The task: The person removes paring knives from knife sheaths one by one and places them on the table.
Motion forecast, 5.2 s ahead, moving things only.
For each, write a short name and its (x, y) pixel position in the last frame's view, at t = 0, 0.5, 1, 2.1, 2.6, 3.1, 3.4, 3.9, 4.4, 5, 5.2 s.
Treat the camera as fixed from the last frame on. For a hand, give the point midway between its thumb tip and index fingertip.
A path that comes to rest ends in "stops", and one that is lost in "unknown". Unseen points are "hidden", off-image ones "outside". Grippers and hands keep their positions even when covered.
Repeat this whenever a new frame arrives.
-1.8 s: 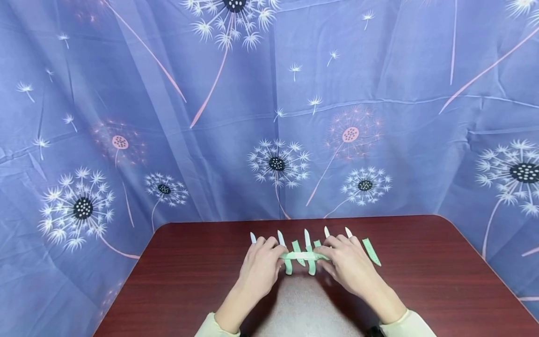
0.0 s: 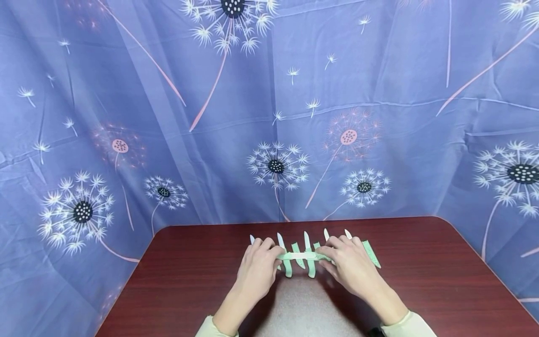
green-handled paring knife: (288, 256) (287, 255) (287, 255) (286, 255) (285, 254) (284, 253) (283, 253) (282, 253) (278, 250) (264, 247) (259, 246)
green knife sheath: (321, 256) (321, 256) (322, 255) (323, 255) (323, 254) (324, 253) (324, 253) (324, 252) (323, 251) (311, 250) (304, 250)
left hand: (285, 258) (284, 258) (284, 257) (282, 256) (281, 255) (281, 255) (280, 255) (278, 254) (275, 253) (263, 251) (257, 250)
right hand: (321, 259) (322, 258) (322, 257) (323, 255) (325, 255) (327, 254) (327, 254) (329, 253) (329, 253) (316, 253) (309, 252)

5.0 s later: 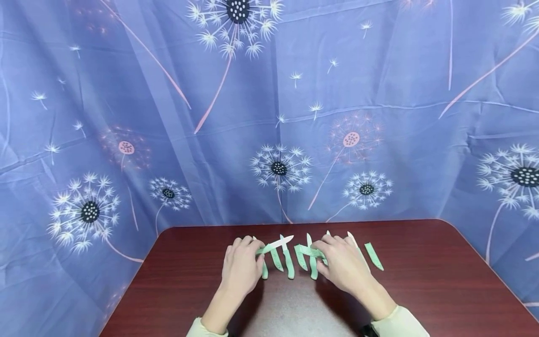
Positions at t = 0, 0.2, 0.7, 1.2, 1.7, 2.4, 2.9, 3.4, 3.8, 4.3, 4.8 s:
green-handled paring knife: (267, 248) (262, 247) (251, 245) (240, 245) (234, 249) (231, 254) stops
green knife sheath: (313, 252) (307, 251) (286, 246) (269, 250) (254, 253) (243, 254) hidden hidden hidden hidden hidden
left hand: (266, 252) (260, 251) (250, 251) (241, 251) (235, 254) (232, 259) stops
right hand: (319, 254) (312, 254) (291, 250) (274, 254) (261, 258) (252, 261) stops

